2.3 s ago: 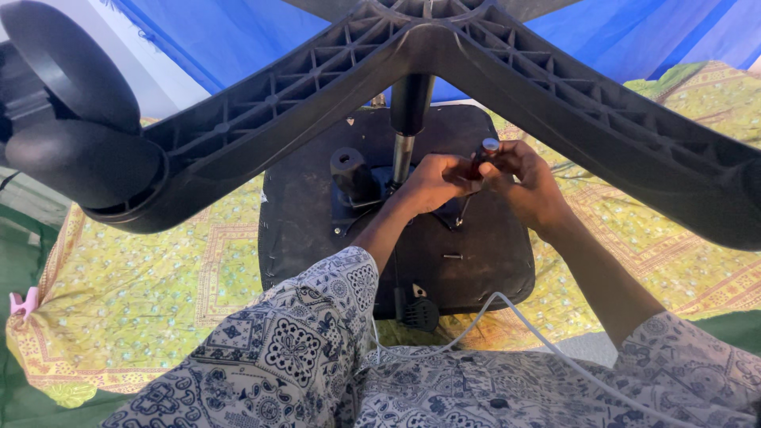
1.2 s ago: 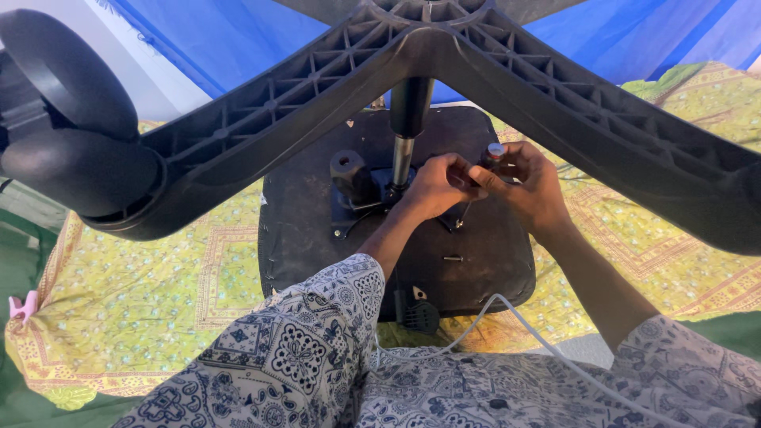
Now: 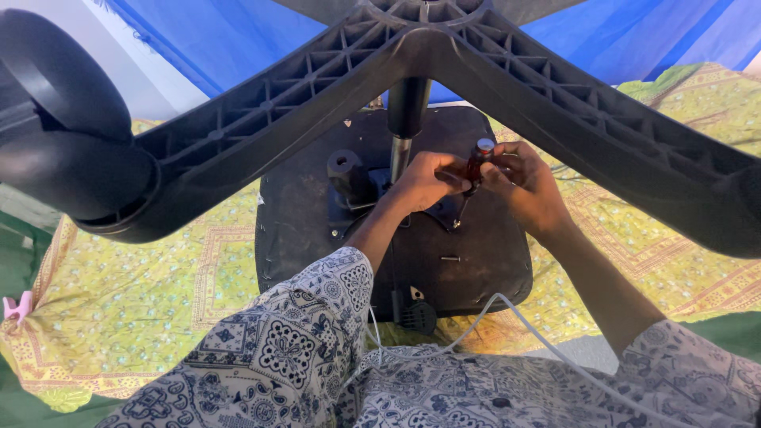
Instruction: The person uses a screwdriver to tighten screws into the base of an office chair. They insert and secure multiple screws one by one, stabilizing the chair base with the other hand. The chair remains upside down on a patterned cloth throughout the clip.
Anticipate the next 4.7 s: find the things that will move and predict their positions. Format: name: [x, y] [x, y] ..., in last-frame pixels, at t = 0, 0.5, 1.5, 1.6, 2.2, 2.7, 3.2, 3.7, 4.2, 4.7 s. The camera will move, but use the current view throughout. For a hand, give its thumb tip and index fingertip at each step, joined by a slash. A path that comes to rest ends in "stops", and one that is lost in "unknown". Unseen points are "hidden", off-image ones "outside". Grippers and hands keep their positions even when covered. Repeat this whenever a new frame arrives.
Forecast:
left hand: [466, 188]/[471, 174] [472, 192]/[474, 178] [474, 192]/[478, 179] [468, 191]/[478, 177] [482, 197]/[470, 178] [476, 188]/[472, 173] [480, 193]/[472, 179] [474, 190]/[468, 174] [478, 188]/[476, 174] [485, 194]/[474, 174]

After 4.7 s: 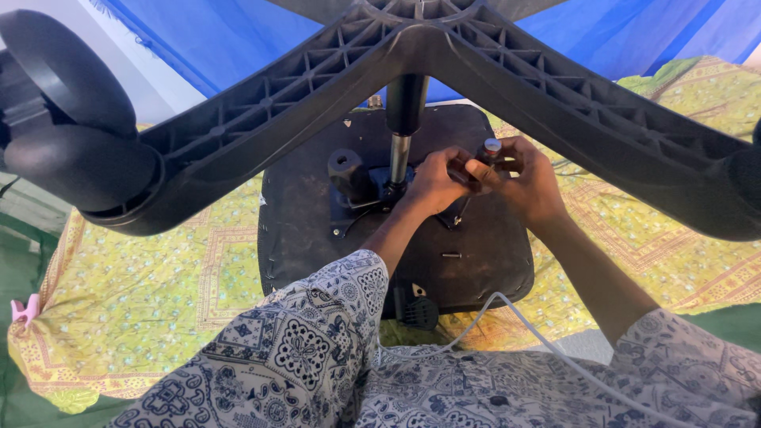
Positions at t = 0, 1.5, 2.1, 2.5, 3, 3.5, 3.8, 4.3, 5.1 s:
red-handled screwdriver: [478, 174] [474, 170] [480, 170] [477, 171] [477, 173] [477, 170] [474, 170] [454, 164] [425, 176]
silver screw: [457, 220] [458, 220] [457, 221] [458, 219] [457, 220] [457, 219] [458, 220] [457, 221] [457, 239]
left hand: [483, 189]/[472, 170] [476, 186]/[472, 173] [475, 184]/[476, 168] [479, 183]/[471, 170] [480, 185]/[481, 170] [483, 187]/[471, 169] [485, 190]/[463, 175] [469, 173]/[449, 166] [442, 182]/[423, 186]
right hand: [473, 169]/[489, 152] [487, 167]/[489, 144] [488, 163]/[489, 151] [482, 163]/[490, 149] [484, 164]/[488, 147] [475, 168]/[485, 147] [479, 165]/[482, 145] [476, 177]/[474, 177] [453, 215]/[459, 207]

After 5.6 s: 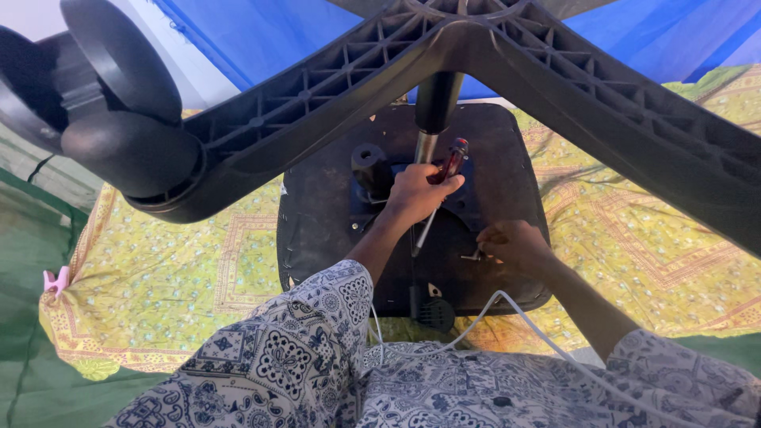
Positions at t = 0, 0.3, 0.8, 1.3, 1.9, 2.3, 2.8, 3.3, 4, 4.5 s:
red-handled screwdriver: [445, 183] [438, 185] [442, 186] [479, 237] [461, 210] [418, 182] [370, 188] [360, 192] [346, 188] [340, 185]
left hand: [462, 181]/[445, 184] [456, 185]/[435, 200] [457, 184]/[442, 202] [483, 239]/[470, 244] [354, 246]/[352, 240] [332, 249]/[330, 238] [339, 251]/[342, 237] [341, 251]/[342, 236] [350, 203]/[350, 186] [350, 203]/[343, 186]
right hand: [485, 247]/[483, 239] [477, 240]/[482, 245] [503, 235]/[498, 244] [485, 211]/[477, 230] [471, 180]/[463, 186] [431, 170]/[433, 165] [382, 184]/[386, 171] [364, 192]/[365, 176] [339, 191]/[350, 171] [341, 187]/[336, 171]

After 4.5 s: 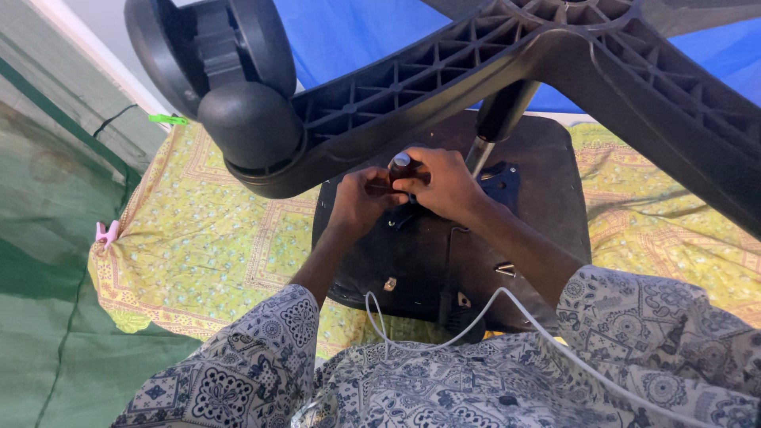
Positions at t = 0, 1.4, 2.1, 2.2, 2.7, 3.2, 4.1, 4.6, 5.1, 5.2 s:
right hand: [400, 183]/[397, 167] [383, 191]/[398, 172] [411, 189]/[408, 170] [401, 188]/[409, 170] [386, 183]/[407, 167] [403, 194]/[397, 187] [393, 187]/[396, 159] [393, 195]/[388, 164] [388, 189]/[389, 159] [392, 188]/[388, 157]

